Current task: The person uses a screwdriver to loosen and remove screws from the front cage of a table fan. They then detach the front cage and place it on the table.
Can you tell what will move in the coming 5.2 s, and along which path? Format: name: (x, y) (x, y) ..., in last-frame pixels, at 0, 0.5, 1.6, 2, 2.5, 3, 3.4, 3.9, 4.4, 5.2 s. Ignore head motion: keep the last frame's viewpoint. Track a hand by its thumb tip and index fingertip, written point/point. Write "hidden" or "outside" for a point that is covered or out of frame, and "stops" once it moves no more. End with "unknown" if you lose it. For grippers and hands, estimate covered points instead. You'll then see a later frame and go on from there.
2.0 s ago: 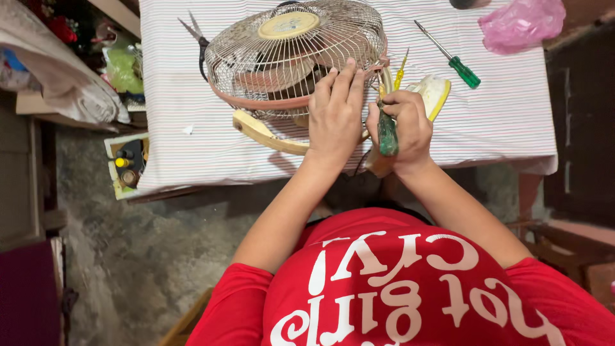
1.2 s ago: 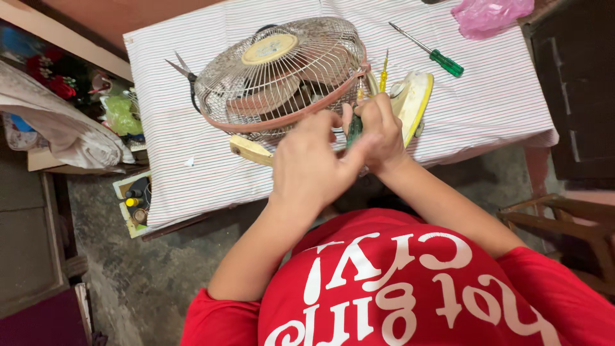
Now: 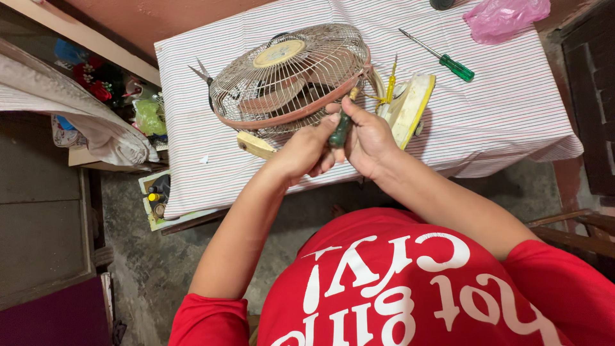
thick dark green screwdriver: (342, 125) (345, 126) (339, 115) (336, 109) (335, 102) (334, 102) (331, 107) (333, 108) (405, 135) (461, 111)
left hand: (333, 113)/(338, 153) (363, 144)/(327, 158) (330, 112)/(331, 149) (342, 124)/(315, 119) (325, 102)/(320, 137) (344, 109)/(316, 116) (329, 96)/(328, 129) (325, 91)/(339, 118) (341, 90)/(327, 102) (354, 104)/(355, 61)
right hand: (350, 97)/(329, 109) (339, 99)/(330, 112) (351, 92)/(337, 106) (343, 82)/(334, 94) (341, 101)/(327, 94) (347, 91)/(339, 94) (342, 92)/(335, 105) (347, 87)/(342, 102) (396, 107)/(393, 114) (414, 83)/(426, 87)

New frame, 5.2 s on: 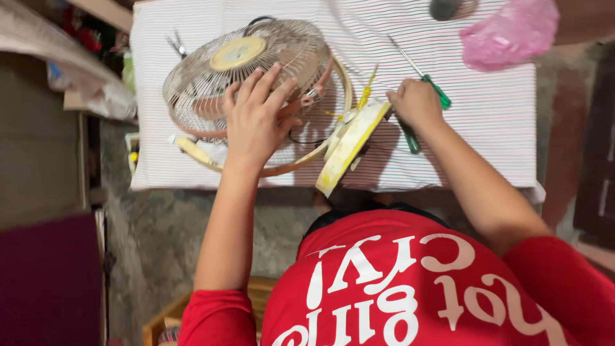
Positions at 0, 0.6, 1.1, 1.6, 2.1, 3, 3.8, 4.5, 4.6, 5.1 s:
table fan with wire cage: (269, 96) (271, 101) (264, 107) (264, 107) (268, 108) (277, 109) stops
small yellow screwdriver: (366, 92) (401, 62) (323, 143) (297, 150) (289, 153) (273, 161) (268, 162) stops
left hand: (295, 123)/(292, 82) (291, 127)/(293, 75) (299, 128)/(307, 120) (321, 142)/(330, 147) (296, 124)/(322, 125) (314, 128)/(332, 125) (310, 131)/(319, 140) (313, 131)/(316, 146) stops
right hand: (387, 95)/(401, 100) (402, 44)/(399, 56) (342, 148)/(358, 143) (317, 153)/(327, 153) (303, 133)/(317, 134) (284, 160)/(297, 149) (271, 172)/(277, 159) stops

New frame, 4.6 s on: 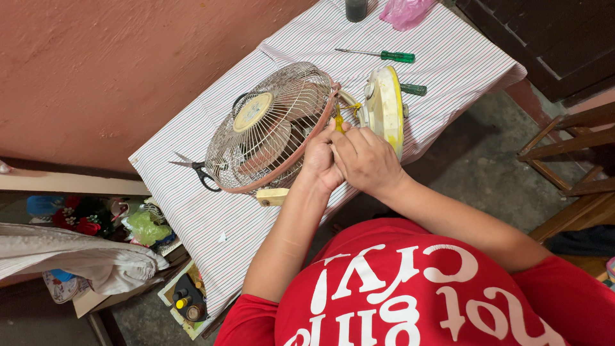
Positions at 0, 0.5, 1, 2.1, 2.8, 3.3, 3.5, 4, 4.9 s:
left hand: (333, 119)/(345, 126) (331, 117)/(343, 125) (332, 120)/(344, 126) (334, 101)/(346, 106) (327, 112)/(336, 108) (328, 121)/(336, 116) (334, 117)/(341, 114) (331, 112)/(337, 100) (333, 123)/(331, 103)
right hand: (334, 150)/(334, 131) (334, 149)/(333, 131) (334, 151)/(333, 133) (337, 136)/(337, 124) (333, 143)/(331, 129) (338, 147)/(329, 131) (341, 143)/(336, 126) (342, 145)/(332, 129) (336, 147)/(332, 136)

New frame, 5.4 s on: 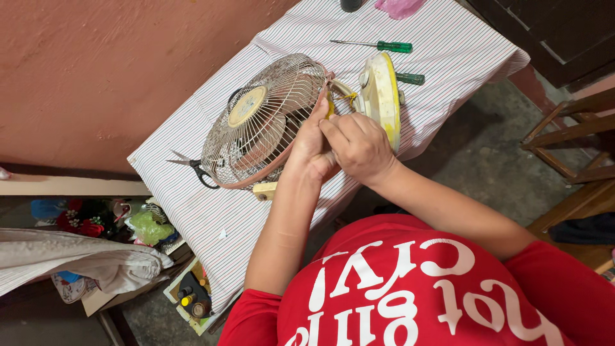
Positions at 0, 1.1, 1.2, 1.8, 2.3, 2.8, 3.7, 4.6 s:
left hand: (323, 101)/(333, 94) (326, 104)/(332, 99) (326, 105)/(333, 101) (331, 110)/(334, 102) (326, 112)/(333, 102) (327, 108)/(336, 98) (329, 113)/(338, 104) (329, 110)/(347, 112)
right hand: (330, 135)/(324, 121) (333, 138)/(324, 123) (332, 139)/(325, 120) (338, 139)/(331, 130) (342, 133)/(337, 121) (335, 143)/(326, 126) (335, 138)/(333, 137) (336, 138)/(338, 137)

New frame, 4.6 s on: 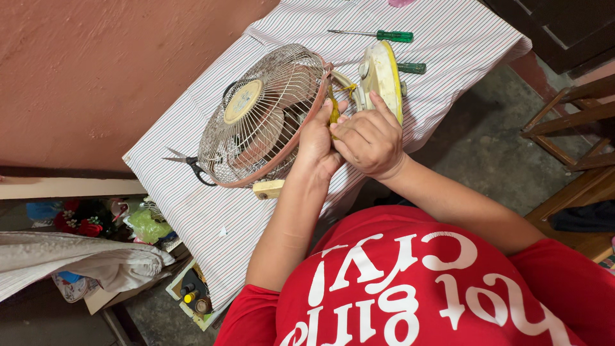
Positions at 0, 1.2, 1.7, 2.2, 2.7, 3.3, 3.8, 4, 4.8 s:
table fan with wire cage: (282, 114) (285, 117) (296, 107) (304, 96) (303, 94) (302, 96) (302, 97) (302, 96) (299, 102)
small yellow screwdriver: (333, 109) (333, 99) outside (357, 69) (345, 88) (350, 91) (350, 82) (350, 84) (348, 89)
left hand: (327, 101)/(345, 103) (326, 111)/(325, 87) (357, 99)/(347, 85) (331, 86)/(331, 80) (332, 99)/(331, 89) (335, 104)/(332, 95) (332, 107)/(328, 98) stops
right hand: (334, 131)/(337, 130) (332, 124)/(324, 117) (401, 14)/(396, 1) (366, 80)/(335, 86) (341, 100)/(332, 92) (339, 103)/(341, 96) (343, 98)/(332, 91) (343, 101)/(332, 94) (340, 105)/(333, 99)

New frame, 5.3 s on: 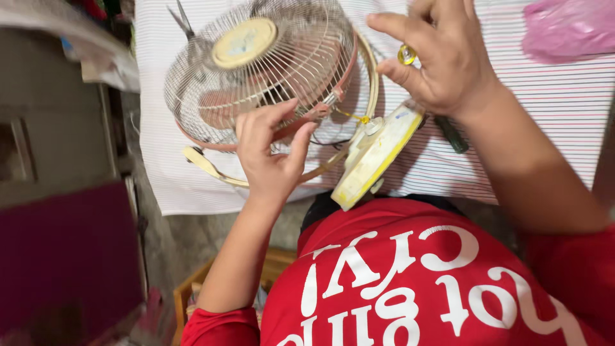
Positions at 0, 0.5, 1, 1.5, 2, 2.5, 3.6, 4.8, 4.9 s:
table fan with wire cage: (281, 94) (281, 94) (281, 94) (281, 94) (281, 94) (281, 94) (309, 84) (303, 94) (303, 93)
small yellow screwdriver: (407, 55) (367, 155) (347, 186) (346, 188) (344, 188) (342, 180) (325, 189) (330, 187) (330, 187)
left hand: (311, 125)/(293, 106) (336, 142)/(348, 147) (370, 139)/(377, 159) (364, 138)/(380, 155) (363, 134)/(376, 155) (364, 125)/(377, 143) (363, 106)/(374, 90) (355, 118)/(368, 115) (354, 117)/(368, 113)
right hand: (380, 79)/(381, 40) (353, 175)/(366, 166) (336, 183)/(346, 181) (336, 182)/(348, 180) (331, 184)/(341, 181) (328, 183)/(337, 174) (328, 198)/(326, 194) (324, 202)/(330, 198) (324, 202)/(330, 197)

